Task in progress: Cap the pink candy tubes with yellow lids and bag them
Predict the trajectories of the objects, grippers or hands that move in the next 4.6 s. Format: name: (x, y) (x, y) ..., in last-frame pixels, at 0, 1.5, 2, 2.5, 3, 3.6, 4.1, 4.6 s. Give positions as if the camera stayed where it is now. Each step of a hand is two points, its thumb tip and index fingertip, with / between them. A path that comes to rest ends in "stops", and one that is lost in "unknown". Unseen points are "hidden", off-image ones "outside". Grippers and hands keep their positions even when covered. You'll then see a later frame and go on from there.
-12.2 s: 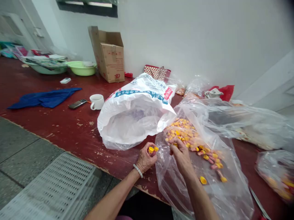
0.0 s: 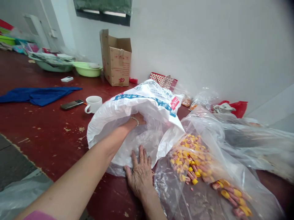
bunch of clear tubes: hidden (108, 138) (127, 166) (129, 173) (134, 185) (140, 203) (139, 214) (150, 219)
left hand: (146, 119)/(145, 116) (118, 131)/(114, 131) (128, 157)/(128, 151) (123, 158)/(129, 156) (132, 175)/(138, 165) (150, 197)/(142, 172) (142, 198)/(144, 177) outside/(160, 211)
right hand: (125, 168)/(131, 152) (140, 217)/(141, 196) (137, 170)/(141, 163) (145, 183)/(152, 177) (143, 195)/(149, 187) (142, 216)/(149, 197) outside outside/(162, 212)

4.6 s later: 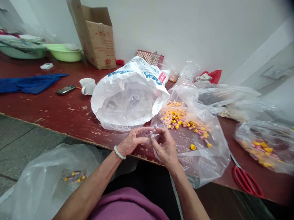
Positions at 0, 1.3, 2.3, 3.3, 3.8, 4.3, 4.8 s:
bunch of clear tubes: (148, 134) (149, 145) (149, 141) (149, 146) (147, 144) (150, 144) (153, 148)
left hand: (149, 140)/(153, 130) (156, 151)/(154, 144) (156, 145)/(154, 141) (155, 145)/(155, 143) (153, 145)/(153, 143) (156, 148)/(153, 145) (157, 155)/(156, 151)
right hand: (153, 139)/(155, 131) (163, 137)/(161, 138) (172, 128)/(172, 126) (152, 156)/(159, 133) (162, 138)/(164, 125) (174, 121)/(175, 121) (151, 149)/(151, 144)

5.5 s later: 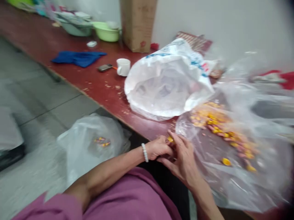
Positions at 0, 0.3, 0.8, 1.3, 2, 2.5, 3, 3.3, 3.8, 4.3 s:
bunch of clear tubes: (170, 144) (145, 149) (123, 144) (107, 140) stops
clear plastic tube: hidden hidden hidden hidden hidden (165, 137) (161, 126) (142, 98) (149, 110) (158, 132)
yellow lid with pink stick: hidden hidden hidden hidden (214, 134) (175, 133) (164, 122) (144, 97) (150, 106) (158, 123)
clear plastic tube: hidden hidden hidden hidden hidden hidden hidden hidden (157, 111) (173, 129)
left hand: (177, 157)/(178, 153) (156, 162)/(156, 156) unknown
right hand: (161, 156)/(171, 134) (142, 166)/(147, 139) (198, 134)/(200, 130) (197, 123)/(196, 119) (213, 133)/(212, 131) (177, 136)/(177, 132) (165, 145)/(178, 123) (214, 131)/(211, 126) (209, 128)/(207, 125) (187, 135)/(184, 129)

